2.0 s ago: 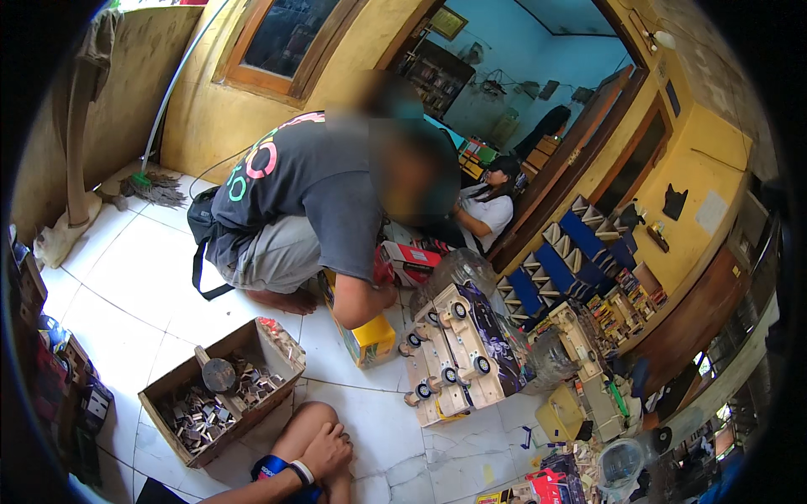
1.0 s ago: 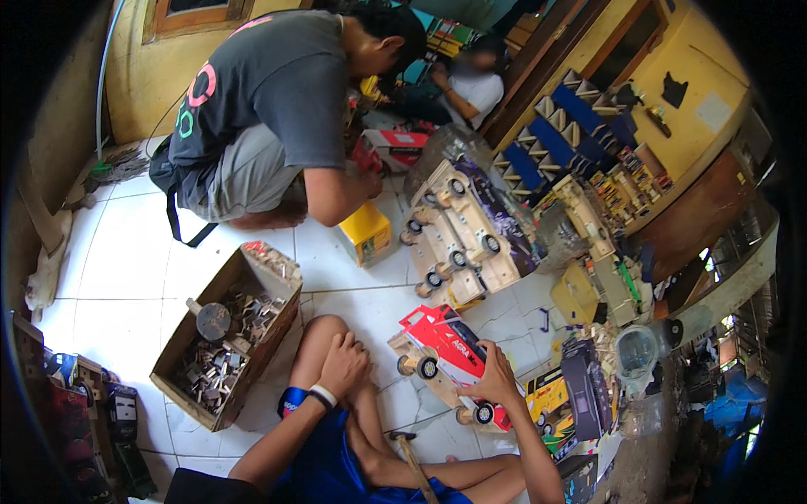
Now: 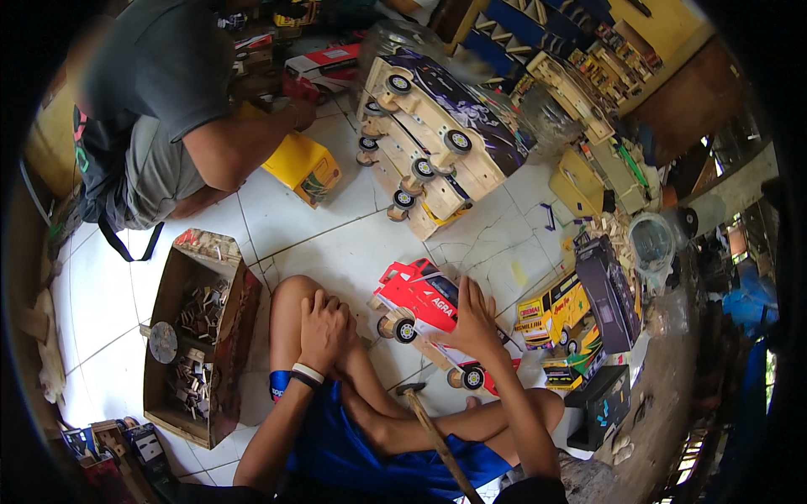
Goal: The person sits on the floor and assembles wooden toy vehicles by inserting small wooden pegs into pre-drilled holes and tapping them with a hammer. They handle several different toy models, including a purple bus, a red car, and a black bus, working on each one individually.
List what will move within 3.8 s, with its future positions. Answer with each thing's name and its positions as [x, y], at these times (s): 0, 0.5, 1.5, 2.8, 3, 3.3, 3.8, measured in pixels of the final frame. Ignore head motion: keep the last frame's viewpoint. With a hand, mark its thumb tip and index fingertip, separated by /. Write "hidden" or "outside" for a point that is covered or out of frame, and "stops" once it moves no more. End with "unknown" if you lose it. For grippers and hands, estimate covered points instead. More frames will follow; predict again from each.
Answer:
left hand: [349, 318]/[343, 315] [340, 317]/[337, 316] [305, 348]/[309, 340] [244, 363]/[233, 326] [224, 360]/[206, 322] [193, 386]/[171, 352] [187, 384]/[180, 372]
right hand: [427, 334]/[467, 276] [433, 317]/[473, 289] [511, 369]/[532, 357] [481, 359]/[503, 346] [484, 362]/[505, 347] [498, 366]/[512, 350] [504, 362]/[512, 349]

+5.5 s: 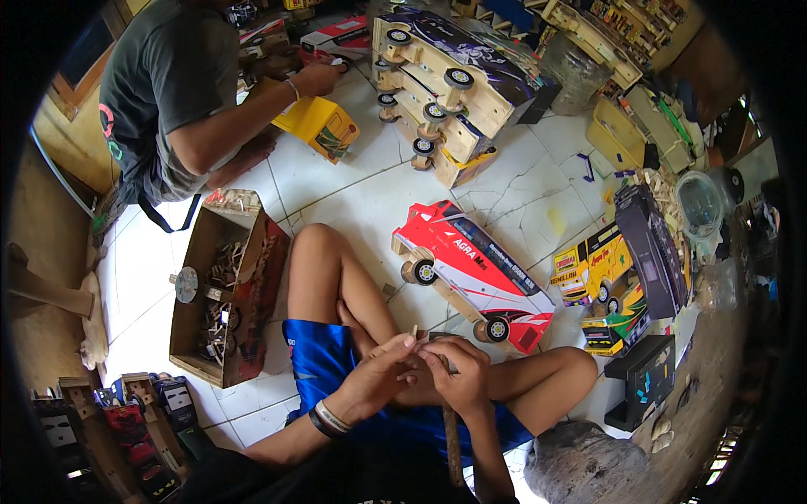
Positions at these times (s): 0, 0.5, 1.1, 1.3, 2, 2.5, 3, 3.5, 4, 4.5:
hammer with wooden handle: [450, 422] [450, 422] [450, 422] [450, 422] [450, 422] [450, 422] [450, 422] [450, 422] [450, 422] [448, 402]
small wooden piece: [415, 334] [416, 315] [403, 306] [378, 277] [376, 261] [378, 268] [391, 285] [400, 288] [396, 239] [403, 241]
left hand: [405, 338]/[422, 339] [404, 305]/[417, 300] [400, 315]/[404, 297] [381, 285]/[380, 275] [373, 270]/[378, 263] [377, 277]/[379, 264] [389, 291]/[391, 277] [390, 296]/[398, 284] [390, 239]/[396, 233] [397, 240]/[404, 236]
right hand: [426, 350]/[427, 345] [429, 324]/[431, 321] [419, 313]/[423, 305] [451, 300]/[479, 258] [501, 259]/[498, 262] [479, 247]/[475, 241] [412, 292]/[415, 275] [410, 303]/[411, 299] [428, 323]/[443, 295] [450, 439]/[466, 419]

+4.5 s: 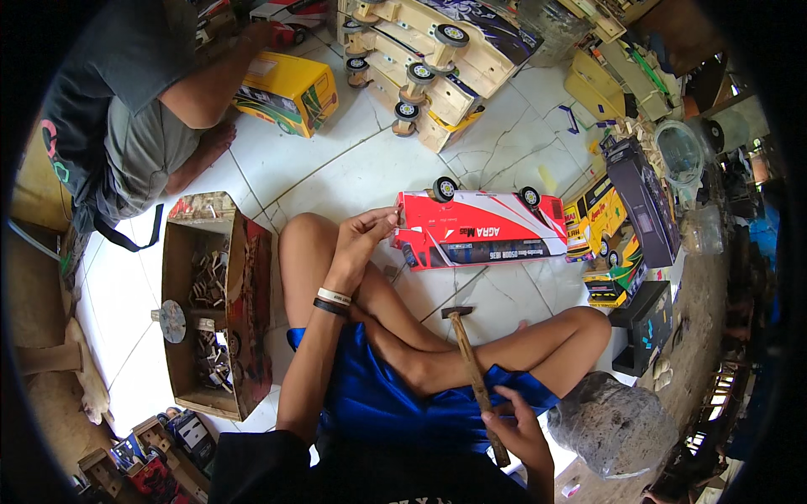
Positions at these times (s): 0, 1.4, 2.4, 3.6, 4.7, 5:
hammer with wooden handle: [477, 381] [450, 299] [447, 300] [462, 296] [550, 336] [538, 328]
left hand: [393, 217]/[398, 211] [398, 219]/[403, 213] [399, 222]/[404, 214] [396, 221]/[403, 214] [459, 282]/[468, 268] [450, 288]/[457, 270]
right hand: [484, 416]/[493, 391] [475, 370]/[477, 339] [475, 366]/[476, 336] [481, 361]/[485, 328] [510, 394]/[528, 368] [508, 390]/[529, 363]

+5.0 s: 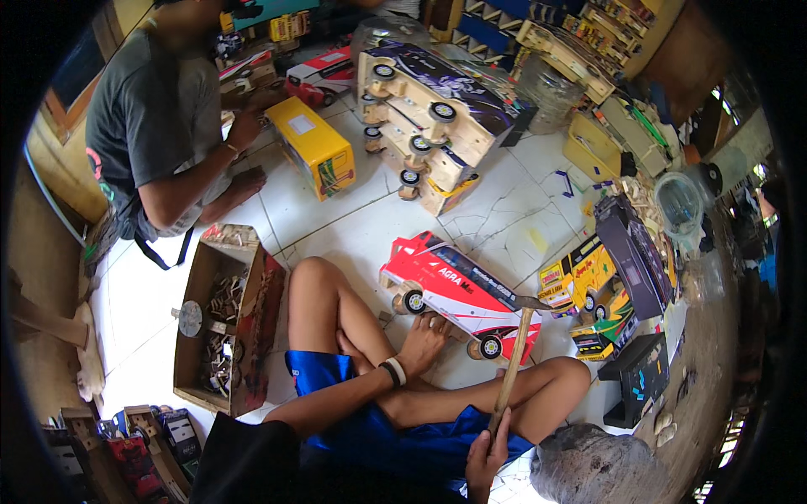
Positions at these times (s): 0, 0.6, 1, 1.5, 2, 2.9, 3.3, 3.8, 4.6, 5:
hammer with wooden handle: [512, 372] [511, 362] [514, 356] [506, 354] [494, 345] [486, 349] [477, 348] [472, 349] stops
left hand: [440, 338]/[447, 322] [475, 317]/[478, 333] [487, 325]/[489, 340] [462, 354]/[454, 364] [213, 302]/[219, 308] [238, 283]/[236, 274] [229, 285]/[235, 276] [225, 275]/[229, 270] [237, 271]/[239, 274] [215, 281]/[213, 271]
right hand: [485, 433]/[508, 409] [486, 427]/[507, 404] [491, 423]/[513, 399] [488, 419]/[507, 395] [483, 412]/[501, 386] [478, 418]/[494, 390] [473, 417]/[488, 390] stops

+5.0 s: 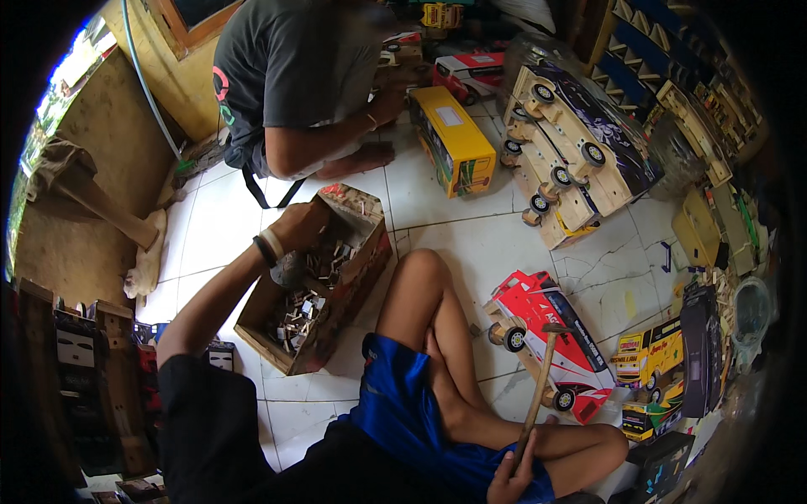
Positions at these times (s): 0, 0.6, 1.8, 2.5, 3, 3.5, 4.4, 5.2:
hammer with wooden handle: [538, 391] [539, 390] [540, 393] [534, 391] [535, 389] [536, 389] [537, 324] [537, 324]
small wooden piece: hidden hidden [452, 294] [511, 282] stops
left hand: [317, 237]/[318, 227] [318, 249]/[326, 239] [451, 286]/[462, 285] [505, 275]/[508, 283] [510, 280]/[512, 288] stops
right hand: [511, 454]/[532, 433] [511, 453]/[533, 431] [509, 451]/[531, 430] [509, 448]/[530, 426] [510, 448]/[532, 426] [510, 450]/[532, 429] [528, 409]/[547, 376] [528, 409]/[546, 378]

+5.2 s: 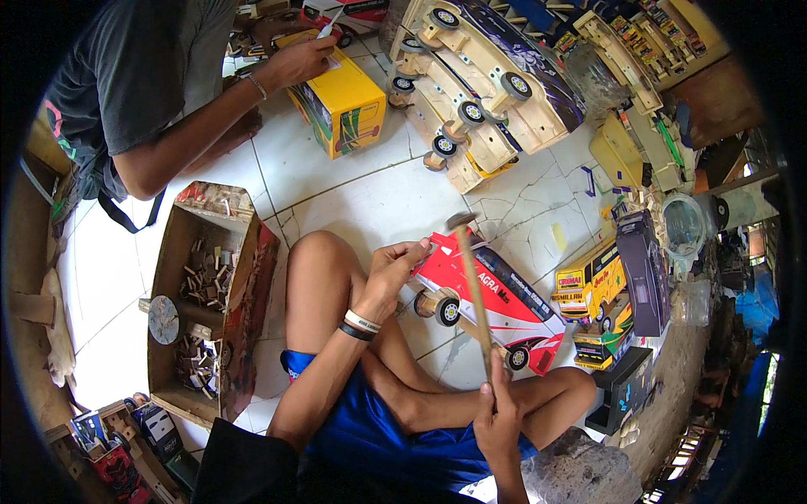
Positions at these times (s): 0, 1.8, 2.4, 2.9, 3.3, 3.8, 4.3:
red and white wooden toy bus: [489, 300] [489, 300] [485, 300] [483, 296] [486, 288] [614, 113] [543, 35]
hammer with wooden handle: [477, 302] [371, 433] [371, 433] [371, 433] [371, 433] hidden hidden
left hand: [426, 241]/[433, 250] [396, 245]/[411, 245] [402, 241]/[416, 243] [407, 241]/[418, 240] [402, 233]/[411, 234] [396, 233]/[406, 235] [404, 235]/[415, 239]
right hand: [485, 385]/[497, 349] [479, 439]/[479, 409] [499, 356]/[538, 285] [484, 334]/[501, 259] [498, 327]/[514, 258] [639, 163]/[661, 76] [549, 29]/outside

